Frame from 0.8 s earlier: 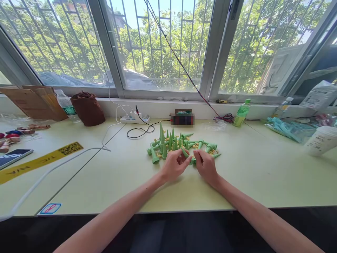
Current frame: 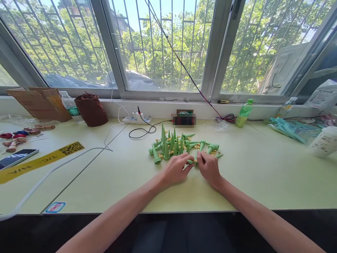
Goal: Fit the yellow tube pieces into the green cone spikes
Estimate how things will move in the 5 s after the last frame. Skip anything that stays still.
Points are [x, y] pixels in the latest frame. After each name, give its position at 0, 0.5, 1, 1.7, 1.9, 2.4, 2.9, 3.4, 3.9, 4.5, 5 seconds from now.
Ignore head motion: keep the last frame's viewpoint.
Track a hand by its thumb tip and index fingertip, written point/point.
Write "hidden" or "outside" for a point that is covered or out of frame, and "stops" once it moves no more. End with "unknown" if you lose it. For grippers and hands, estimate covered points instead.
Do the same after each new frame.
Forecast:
green cone spike: [191, 162] [188, 157] [190, 161] [185, 155] [186, 156] [187, 157] [185, 153] [188, 156] [192, 160] [192, 154] [193, 152]
left hand: [193, 165]/[195, 163] [192, 163]/[190, 164] [192, 165]/[193, 166] [191, 159]/[189, 160] [191, 160]/[189, 162] [191, 161]/[190, 162] [190, 157]/[188, 158] [191, 157]/[193, 155] [190, 153]/[189, 168] [196, 160]/[190, 164] [194, 155]/[189, 157]
right hand: [198, 152]/[201, 164] [195, 154]/[201, 164] [194, 154]/[197, 165] [193, 156]/[189, 154] [193, 156]/[190, 155] [193, 155]/[196, 163] [194, 154]/[194, 160] [196, 152]/[198, 161] [199, 152]/[197, 159] stops

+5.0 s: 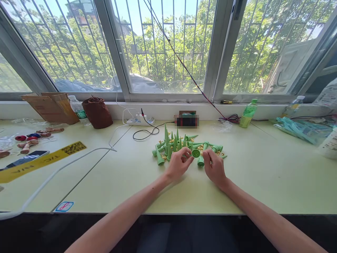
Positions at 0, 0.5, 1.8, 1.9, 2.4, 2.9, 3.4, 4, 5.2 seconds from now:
green cone spike: [196, 153] [196, 157] [197, 158] [198, 158] [200, 161] [197, 158] [198, 154] [198, 159] [193, 156]
left hand: [197, 156]/[193, 158] [195, 152]/[195, 167] [195, 153]/[200, 170] [196, 153]/[201, 167] [198, 157]/[197, 170] [199, 163]/[196, 166] [197, 159]/[196, 159] [194, 151]/[203, 171] [199, 164]/[198, 160]

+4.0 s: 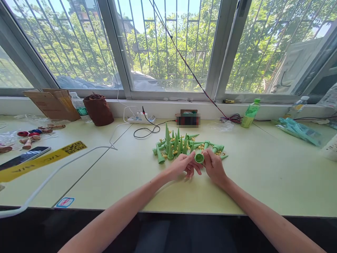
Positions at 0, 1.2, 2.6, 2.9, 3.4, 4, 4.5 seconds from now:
left hand: [195, 150]/[204, 170] [200, 163]/[199, 160] [196, 161]/[202, 155] [194, 160]/[202, 155] [192, 159]/[200, 154] [199, 157]/[198, 169] [202, 163]/[195, 169]

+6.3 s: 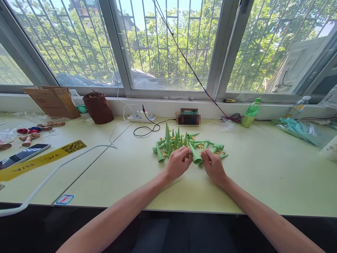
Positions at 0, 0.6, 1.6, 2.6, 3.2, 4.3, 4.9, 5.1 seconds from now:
green cone spike: [195, 155] [196, 153] [196, 150] [196, 152] [197, 152] [201, 154] [201, 161] [199, 160]
left hand: [190, 156]/[192, 158] [192, 150]/[192, 161] [199, 156]/[197, 159] [202, 160]/[197, 161] [202, 163]/[198, 158] [197, 153]/[195, 167] [199, 155]/[199, 170] [200, 158]/[197, 168]

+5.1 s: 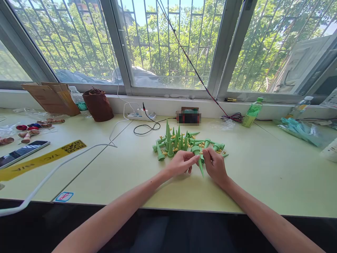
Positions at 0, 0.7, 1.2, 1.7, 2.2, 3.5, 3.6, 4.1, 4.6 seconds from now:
green cone spike: [199, 160] [194, 152] [191, 151] [190, 152] [189, 145] [192, 151] [192, 151] [193, 152] [191, 147]
left hand: [201, 157]/[197, 168] [192, 155]/[195, 153] [187, 144]/[193, 162] [190, 148]/[187, 160] [195, 153]/[192, 152] [190, 144]/[193, 160] [190, 145]/[192, 160] [194, 151]/[188, 157] [192, 151]/[190, 154]
right hand: [204, 151]/[203, 158] [201, 147]/[203, 158] [199, 149]/[196, 153] [196, 149]/[195, 154] [197, 145]/[199, 153] [196, 144]/[197, 152] [196, 144]/[198, 152] [197, 143]/[202, 153] [197, 141]/[199, 154]

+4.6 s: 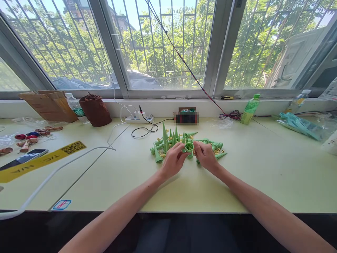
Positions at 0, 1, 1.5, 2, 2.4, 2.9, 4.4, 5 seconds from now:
left hand: [189, 152]/[188, 155] [182, 142]/[184, 150] [187, 146]/[185, 154] [191, 153]/[187, 152] stops
right hand: [194, 142]/[197, 155] [196, 143]/[194, 150] [193, 144]/[193, 149] [195, 143]/[199, 153] [195, 142]/[200, 153] [193, 143]/[200, 153] [194, 143]/[198, 153] [194, 142]/[197, 153]

